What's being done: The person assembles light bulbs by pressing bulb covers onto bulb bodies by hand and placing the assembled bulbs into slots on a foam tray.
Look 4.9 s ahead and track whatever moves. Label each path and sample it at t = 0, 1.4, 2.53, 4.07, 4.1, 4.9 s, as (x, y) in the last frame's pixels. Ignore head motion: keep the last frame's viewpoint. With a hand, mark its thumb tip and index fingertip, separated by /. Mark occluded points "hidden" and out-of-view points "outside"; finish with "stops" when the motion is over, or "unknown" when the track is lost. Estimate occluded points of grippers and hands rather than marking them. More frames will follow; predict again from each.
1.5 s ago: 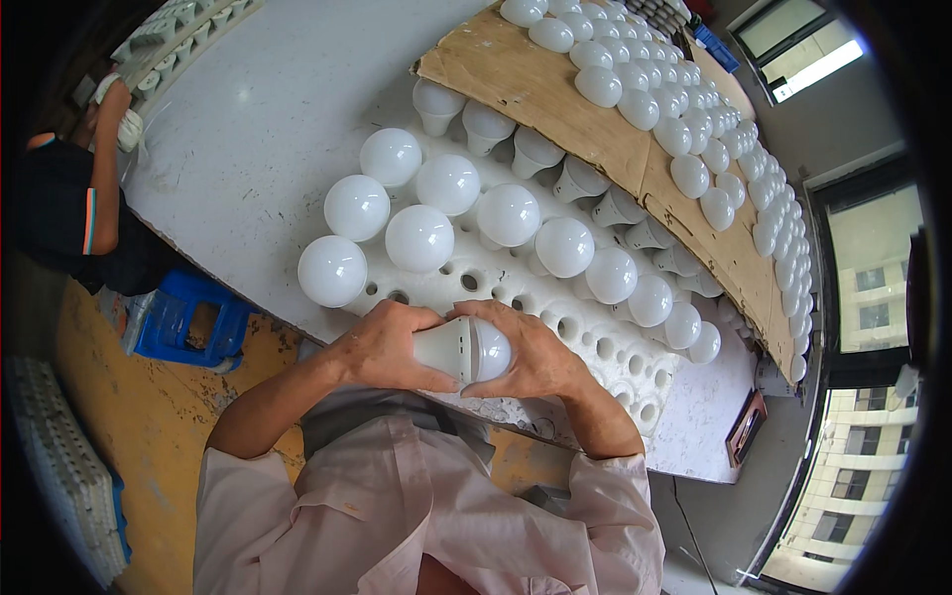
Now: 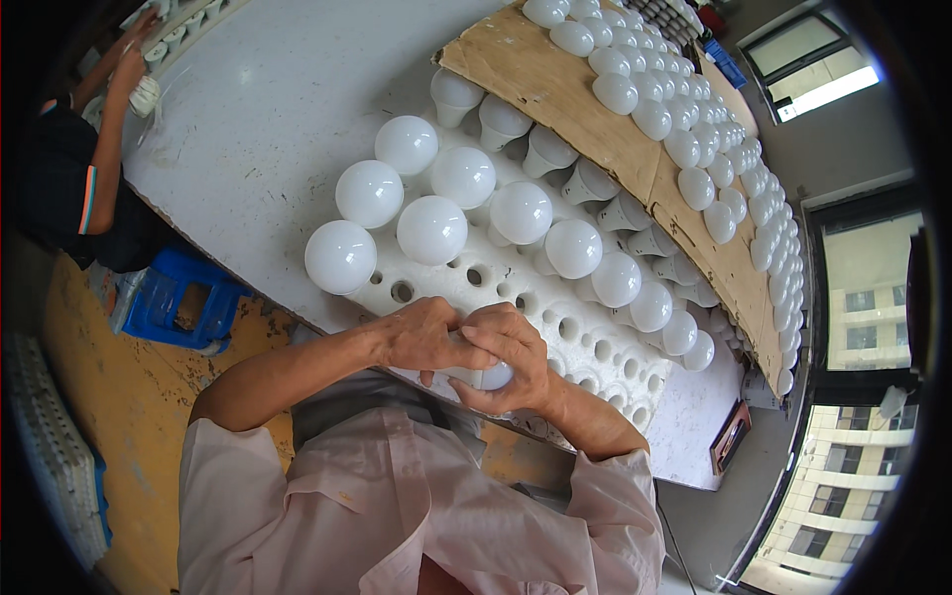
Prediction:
white LED light bulb: (476, 364) (465, 357) (510, 325) (498, 275) stops
white foam tray with holes: (533, 300) (533, 300) (533, 300) (514, 320) stops
left hand: (489, 364)/(471, 360) (481, 393)/(455, 337) (471, 357)/(458, 296) (343, 309)/(337, 275) (341, 309)/(335, 277) (336, 309)/(328, 270)
right hand: (460, 374)/(466, 335) (460, 376)/(451, 350) (503, 359)/(550, 300) (704, 367)/(733, 357) (698, 387)/(725, 379) (604, 432)/(640, 408)

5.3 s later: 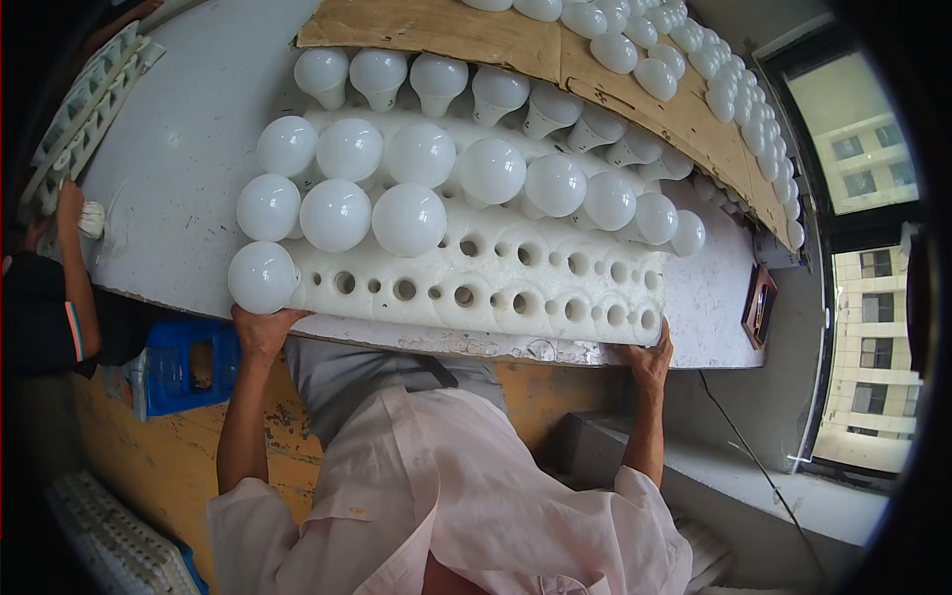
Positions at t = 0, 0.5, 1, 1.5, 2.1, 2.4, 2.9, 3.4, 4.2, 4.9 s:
white dome bulb cover: (656, 79) (656, 79) (656, 79) (656, 79) (656, 79) (658, 78) (634, 72) (681, 212) (612, 278) (595, 267)
left hand: (314, 307)/(289, 279) (315, 307)/(292, 282) (312, 311)/(289, 282) (309, 314)/(291, 287) (276, 315)/(276, 288) (251, 268)/(250, 254) (254, 269)/(251, 259) (262, 261)/(255, 253) (263, 260)/(257, 249) (175, 238)/(148, 213)
right hand: (618, 338)/(648, 308) (628, 324)/(650, 304) (633, 335)/(646, 305) (630, 331)/(643, 307) (698, 193)/(714, 163) (637, 80)/(657, 53) (620, 90)/(630, 52) (713, 183)/(670, 179) (610, 293)/(627, 235) (572, 290)/(606, 234)

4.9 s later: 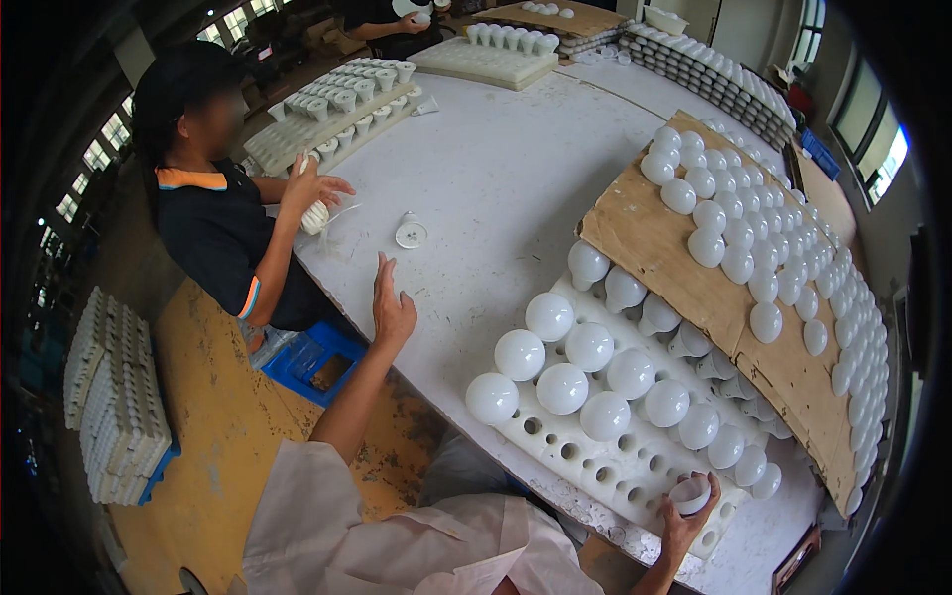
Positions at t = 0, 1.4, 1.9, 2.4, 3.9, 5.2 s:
white dome bulb cover: (689, 495) (651, 498) (625, 504) (617, 500) (600, 495) (674, 479)
white LED bulb body: (411, 232) (555, 486) (585, 485) (580, 485) (576, 482) (646, 468)
left hand: (401, 293)/(393, 259) (537, 522)/(558, 479) (569, 510)/(590, 473) (562, 508)/(585, 475) (566, 510)/(581, 477) (576, 485)/(587, 460)
right hand: (664, 504)/(709, 473) (620, 523)/(666, 472) (597, 523)/(631, 477) (590, 522)/(619, 476) (570, 508)/(603, 461) (637, 488)/(691, 458)

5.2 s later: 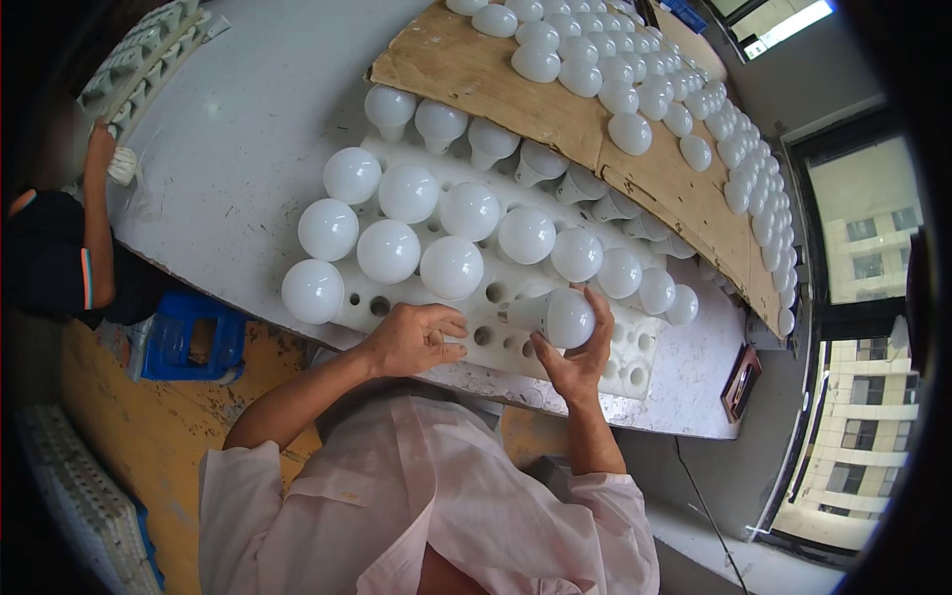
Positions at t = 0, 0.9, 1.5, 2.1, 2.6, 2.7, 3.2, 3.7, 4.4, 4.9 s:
white dome bulb cover: (570, 318) (515, 290) stops
white dome bulb cover: (629, 134) (634, 135) (660, 242) (616, 344) (595, 337) (591, 337) (592, 328) (592, 328) (588, 329) (562, 360)
white LED bulb body: hidden hidden (84, 130) (84, 130) (84, 130) (84, 130) (84, 130) (84, 130) (283, 136) (393, 370)
left hand: (459, 355)/(462, 322) (452, 338)/(458, 321) (449, 341)/(455, 324) (444, 344)/(451, 327) (414, 391)/(430, 375) (350, 357)/(356, 340) (264, 232)/(259, 218) (243, 182)/(264, 131) (294, 160)/(286, 140) (387, 419)/(398, 356)
right hand: (531, 338)/(582, 290) (622, 148)/(647, 121) (687, 259)/(668, 210) (587, 376)/(616, 306) (577, 355)/(607, 307) (575, 356)/(606, 303) (578, 337)/(608, 301) (580, 338)/(612, 304) (561, 357)/(600, 302) (544, 395)/(566, 325)

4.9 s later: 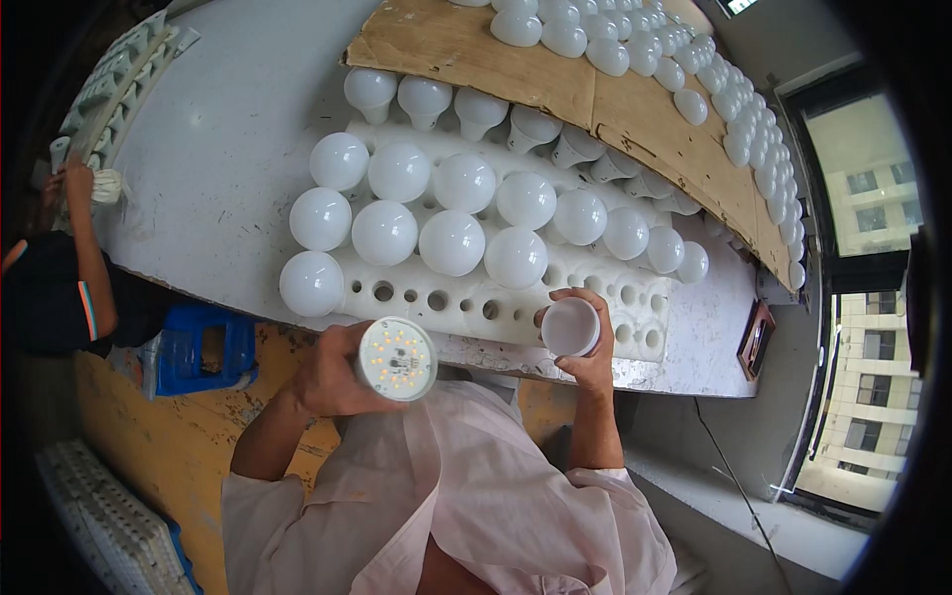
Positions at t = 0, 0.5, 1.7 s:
white dome bulb cover: (570, 327) (512, 346) (485, 379)
white LED bulb body: (394, 358) (452, 350) (439, 373)
left hand: (397, 408)/(401, 342) (456, 388)/(461, 330) (461, 408)/(461, 357)
right hand: (555, 366)/(571, 290) (498, 386)/(506, 310) (453, 391)/(455, 347)

